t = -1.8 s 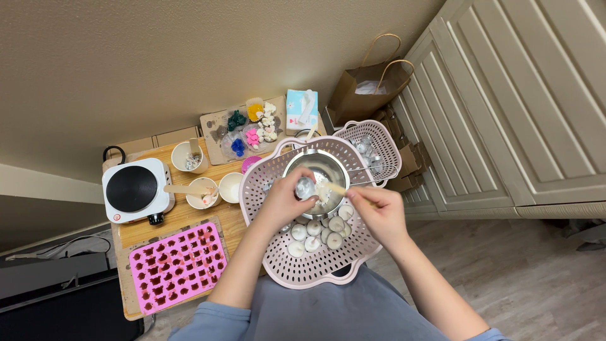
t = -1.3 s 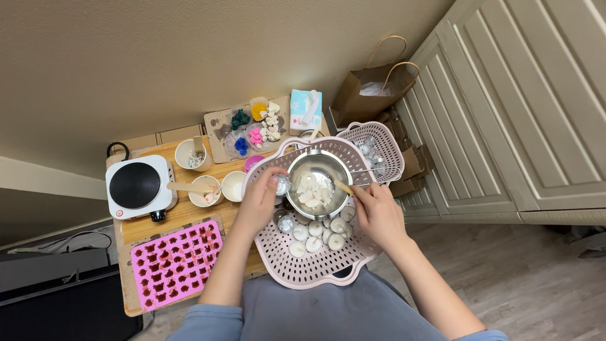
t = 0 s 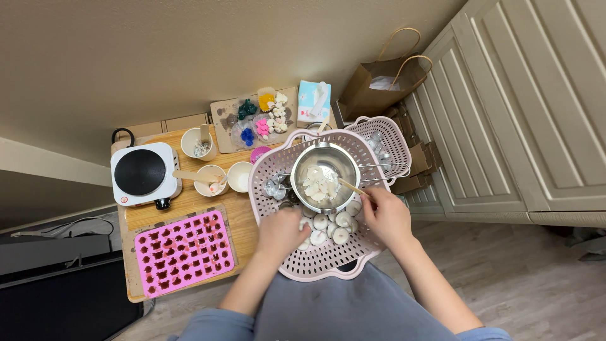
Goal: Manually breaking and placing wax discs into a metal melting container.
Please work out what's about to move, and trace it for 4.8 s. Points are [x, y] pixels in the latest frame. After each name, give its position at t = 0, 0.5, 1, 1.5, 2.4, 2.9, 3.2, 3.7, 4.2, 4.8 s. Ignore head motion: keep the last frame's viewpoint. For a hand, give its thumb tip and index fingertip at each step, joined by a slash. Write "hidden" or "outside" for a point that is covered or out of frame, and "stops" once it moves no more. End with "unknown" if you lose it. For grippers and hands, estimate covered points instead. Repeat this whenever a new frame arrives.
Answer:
wooden craft stick: [353, 188] [356, 184] [357, 180] [355, 180] [357, 177] [358, 177] [357, 168] [368, 156] [345, 186] [329, 192]
white wax tealight cup: [303, 242] hidden hidden hidden hidden hidden [324, 195] [331, 189] [326, 181] [317, 188]
left hand: [307, 225]/[296, 222] [308, 221]/[303, 222] [303, 225]/[305, 226] [299, 219]/[300, 217] [301, 218]/[304, 220] [303, 219]/[295, 215] [324, 201]/[315, 198] [346, 198]/[338, 176] [336, 187]/[332, 166] [322, 192]/[321, 182]
right hand: [363, 197]/[364, 193] [363, 194]/[363, 191] [365, 192]/[366, 190] [364, 191]/[366, 189] [366, 191]/[363, 195] [345, 199]/[354, 204] [332, 198]/[348, 194] [359, 182]/[361, 184] [361, 189]/[361, 195] [340, 195]/[341, 207]

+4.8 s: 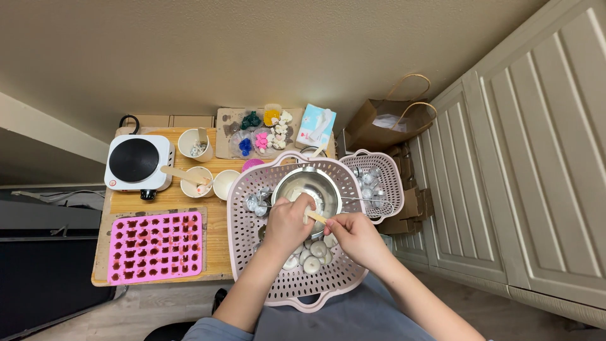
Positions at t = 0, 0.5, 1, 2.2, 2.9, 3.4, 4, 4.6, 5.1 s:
wooden craft stick: [318, 218] [317, 215] [317, 214] [318, 203] [313, 213] [313, 212] [318, 209] [314, 205] [309, 208]
left hand: [311, 216]/[311, 207] [312, 214]/[310, 205] [321, 221]/[316, 211] [303, 214]/[306, 198] [310, 216]/[308, 205] [318, 219]/[312, 206] [284, 202]/[291, 184] [309, 209]/[306, 195] [314, 210]/[307, 200]
right hand: [328, 223]/[327, 236] [324, 219]/[321, 233] [321, 215]/[323, 229] [328, 209]/[328, 204] [319, 216]/[317, 217] [315, 212]/[314, 220] [328, 213]/[329, 208] [324, 213]/[322, 212] [317, 211]/[315, 215]

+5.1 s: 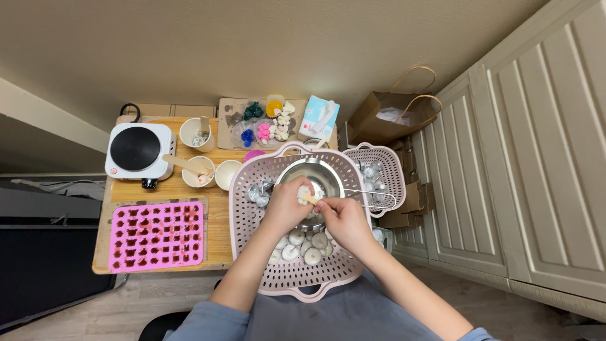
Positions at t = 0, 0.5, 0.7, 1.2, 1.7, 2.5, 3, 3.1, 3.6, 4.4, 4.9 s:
wooden craft stick: [312, 200] [316, 195] [319, 191] [317, 192] [313, 193] [319, 187] [316, 192] [315, 193] [315, 190] [313, 197] [317, 191]
left hand: [317, 202]/[310, 192] [319, 199]/[311, 184] [313, 195]/[309, 174] [317, 192]/[310, 182] [314, 200]/[310, 188] [292, 191]/[297, 182] [298, 189]/[301, 186] [296, 187]/[301, 184] [300, 185]/[304, 183] [303, 196]/[310, 179] [311, 197]/[310, 177]
right hand: [320, 204]/[318, 207] [324, 198]/[322, 207] [330, 197]/[329, 205] [324, 196]/[321, 206] [320, 196]/[321, 205] [326, 194]/[327, 189] [327, 204]/[317, 196] [329, 202]/[319, 196] [325, 201]/[319, 194] [325, 204]/[320, 199] [330, 205]/[328, 199]

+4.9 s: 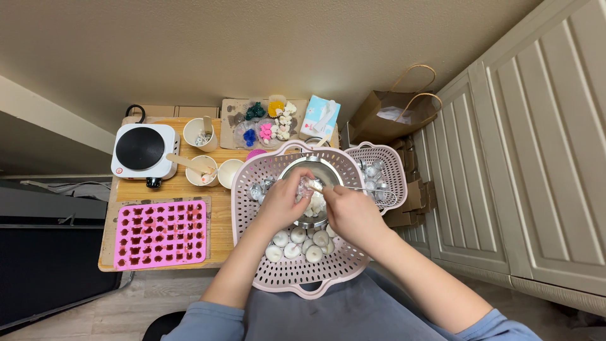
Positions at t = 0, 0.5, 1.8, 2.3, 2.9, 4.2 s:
wooden craft stick: [316, 189] [306, 196] [308, 203] [316, 200] stops
right hand: [329, 203]/[327, 197] [316, 202]/[309, 207] [320, 210]/[311, 217] [327, 212]/[323, 208] [327, 208]/[319, 216] [327, 210]/[319, 218]

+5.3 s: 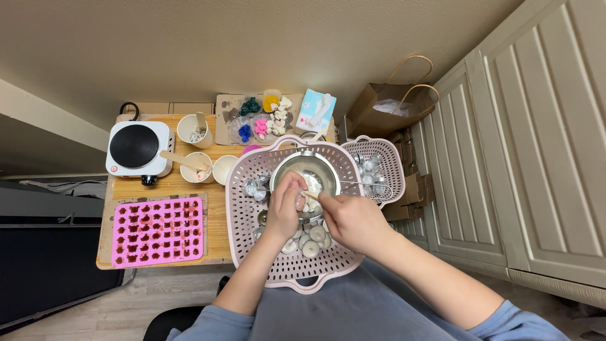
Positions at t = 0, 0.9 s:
wooden craft stick: [312, 196] [324, 186]
white wax tealight cup: [299, 192] [277, 184]
left hand: [294, 183]/[303, 190] [263, 170]/[280, 174]
right hand: [325, 210]/[320, 200] [332, 194]/[323, 196]

